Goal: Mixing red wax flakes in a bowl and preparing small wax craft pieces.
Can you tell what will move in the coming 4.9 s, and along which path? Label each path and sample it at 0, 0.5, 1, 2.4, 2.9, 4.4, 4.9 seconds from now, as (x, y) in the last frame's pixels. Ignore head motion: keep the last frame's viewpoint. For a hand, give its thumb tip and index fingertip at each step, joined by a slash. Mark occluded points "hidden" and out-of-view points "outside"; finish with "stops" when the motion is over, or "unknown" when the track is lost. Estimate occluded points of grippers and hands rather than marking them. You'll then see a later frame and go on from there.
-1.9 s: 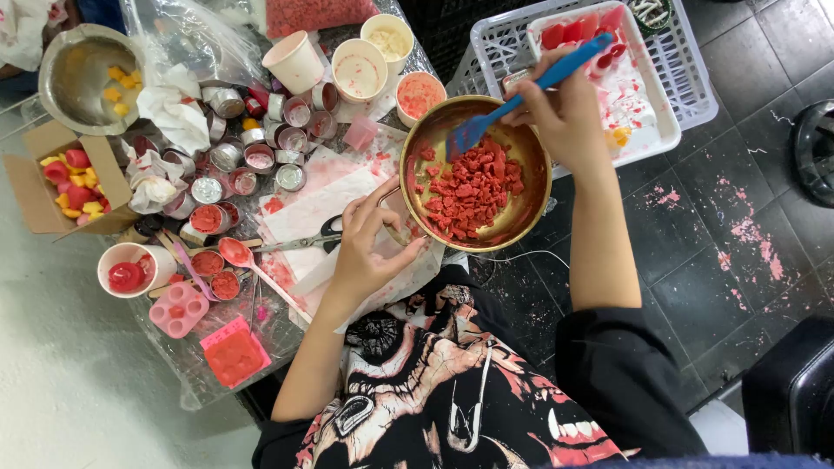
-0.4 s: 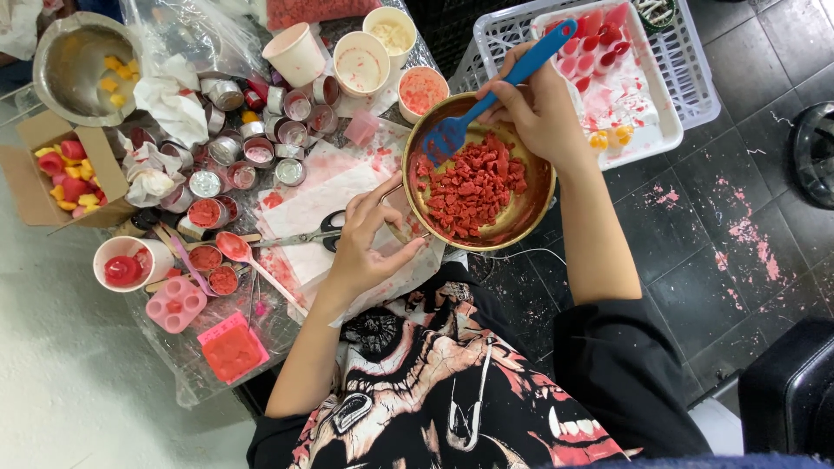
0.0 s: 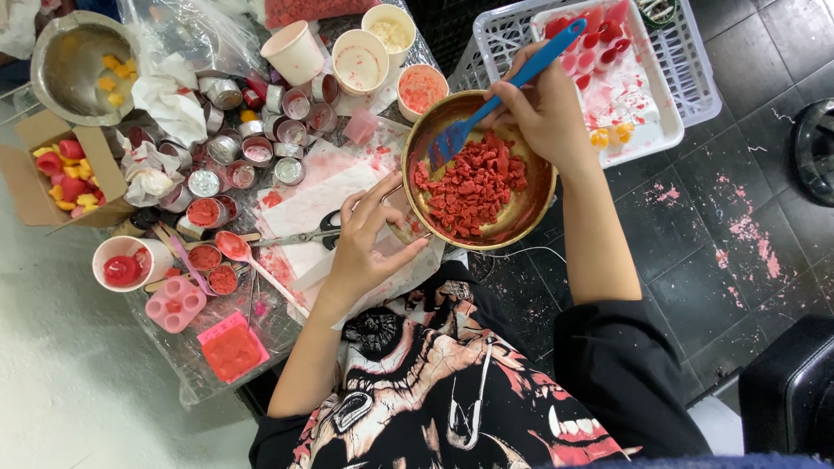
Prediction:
blue silicone spatula: (503, 91) (493, 103) (517, 176) (469, 205) (457, 207) (462, 188) (474, 187)
right hand: (502, 86)/(515, 67) (491, 95)/(504, 77) (510, 180)/(509, 175) (455, 216)/(465, 213) (445, 213)/(443, 206) (453, 197)/(453, 194) (463, 186)/(465, 195)

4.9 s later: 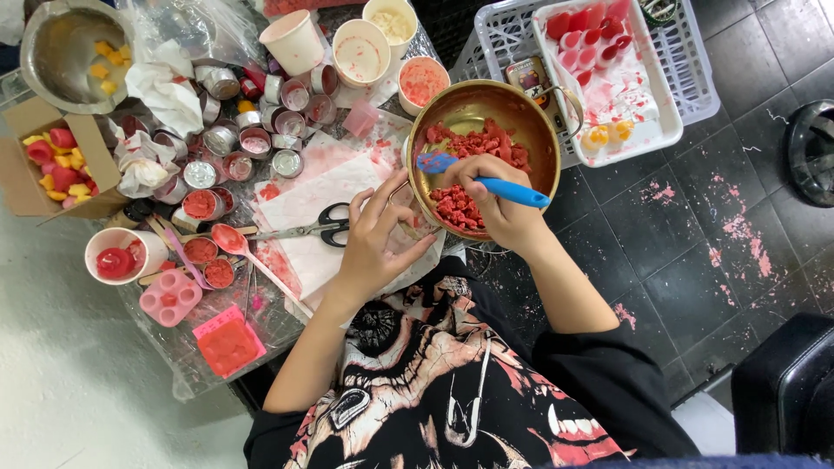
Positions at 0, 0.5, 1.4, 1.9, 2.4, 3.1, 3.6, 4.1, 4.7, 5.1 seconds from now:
blue silicone spatula: (480, 181) (476, 173) (481, 161) (479, 167) (478, 159) (476, 167) (472, 161) (511, 155) (516, 132) (574, 166)
right hand: (469, 180)/(469, 190) (463, 166)/(455, 177) (473, 156)/(465, 173) (471, 159)/(462, 173) (470, 152)/(456, 162) (466, 165)/(466, 177) (459, 158)/(466, 169) (507, 145)/(485, 159) (503, 128)/(495, 152) (573, 148)/(558, 166)

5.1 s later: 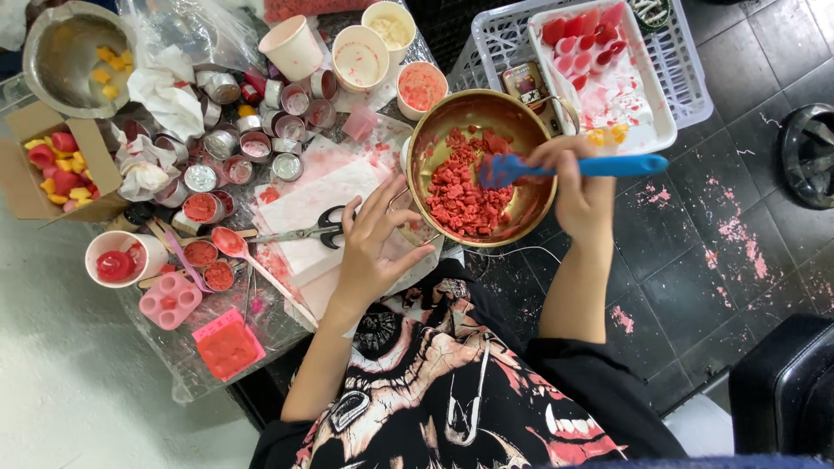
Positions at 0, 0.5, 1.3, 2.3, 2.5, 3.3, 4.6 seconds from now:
blue silicone spatula: (571, 168) (561, 194) (577, 186) (550, 204) (612, 205) (603, 197) (568, 208)
left hand: (434, 251)/(415, 221) (430, 245)/(415, 213) (433, 249)/(412, 227) (432, 253)/(414, 232) (432, 252)/(413, 232) (431, 253)/(413, 231) (418, 237)/(402, 193)
right hand: (570, 150)/(555, 168) (557, 176)/(548, 184) (602, 168)/(583, 178) (566, 191)/(543, 205) (671, 189)/(610, 201) (637, 190)/(585, 196) (606, 208)/(560, 208)

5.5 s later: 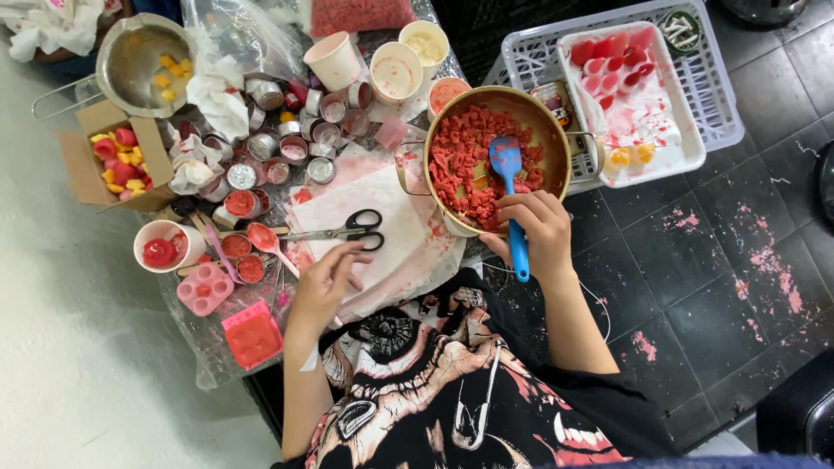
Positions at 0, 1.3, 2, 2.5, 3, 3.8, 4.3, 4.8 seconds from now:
square mold filled with red wax: (253, 340) (253, 340) (240, 341) (234, 346) (231, 338) (236, 304) (222, 311) (243, 306)
pink paper note with writing: (246, 315) (246, 315) (246, 315) (241, 319) (245, 306) (293, 267) (301, 275) (288, 282)
left hand: (354, 259)/(363, 245) (369, 282)/(362, 266) (276, 335)/(221, 335) (265, 332)/(216, 333) (266, 330)/(208, 314) (255, 308)/(222, 280) (232, 310)/(217, 284) (266, 292)/(227, 274)
right hand: (478, 232)/(504, 217) (497, 286)/(506, 268) (297, 240)/(287, 238) (296, 241)/(289, 239) (289, 265)/(284, 257) (303, 246)/(296, 262) (299, 261)/(296, 267) (294, 265)/(282, 251)

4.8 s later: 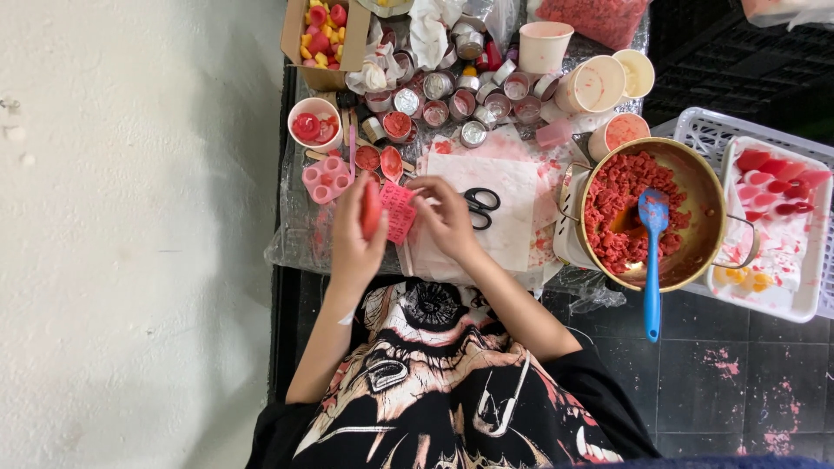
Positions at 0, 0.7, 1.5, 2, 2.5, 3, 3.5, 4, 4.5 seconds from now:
square mold filled with red wax: (370, 208) (439, 203) stops
left hand: (382, 209)/(364, 174) (342, 234)/(335, 212) (368, 205)/(366, 195) (348, 214)/(344, 211) (321, 231)/(318, 225) (324, 230)/(320, 227) (312, 225)/(309, 225) (326, 233)/(322, 230) (326, 236)/(321, 236)
right hand: (414, 201)/(409, 183) (465, 177)/(428, 175) stops

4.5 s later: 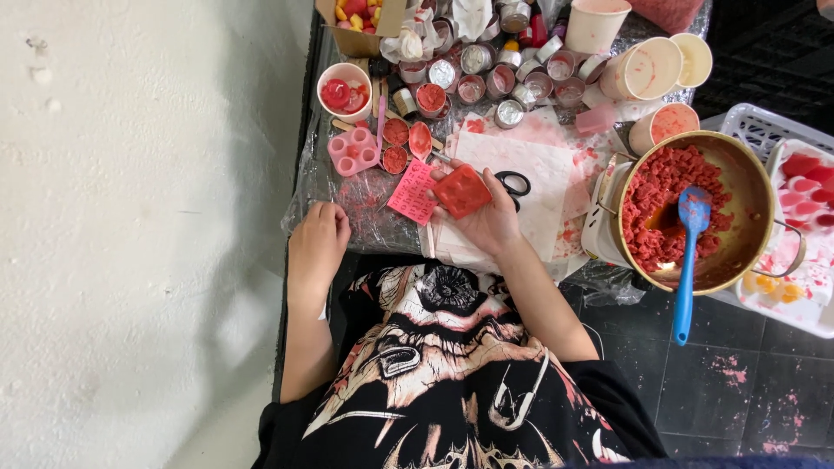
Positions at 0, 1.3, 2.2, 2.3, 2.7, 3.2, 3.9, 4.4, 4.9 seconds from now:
square mold filled with red wax: (461, 191) hidden (348, 203) (345, 204) (311, 191) (346, 205) (346, 205) (349, 209) (362, 202)
pink paper note with writing: (414, 191) (414, 191) (421, 192) (421, 193) (401, 189) (365, 187) (377, 184) (392, 192) (387, 204)
left hand: (344, 219)/(338, 218) (599, 198)/(623, 163) (360, 222)/(335, 176) (358, 225)/(331, 178) (329, 210)/(277, 162) (358, 225)/(337, 180) (363, 223)/(330, 180) (362, 229)/(339, 183) (375, 230)/(354, 179)
right hand: (489, 168)/(449, 161) (497, 172)/(445, 164) (428, 203)/(434, 167) (430, 202)/(434, 164) (407, 195)/(411, 173) (420, 200)/(417, 186) (546, 253)/(553, 235) (544, 255)/(544, 233) (540, 253)/(543, 234)

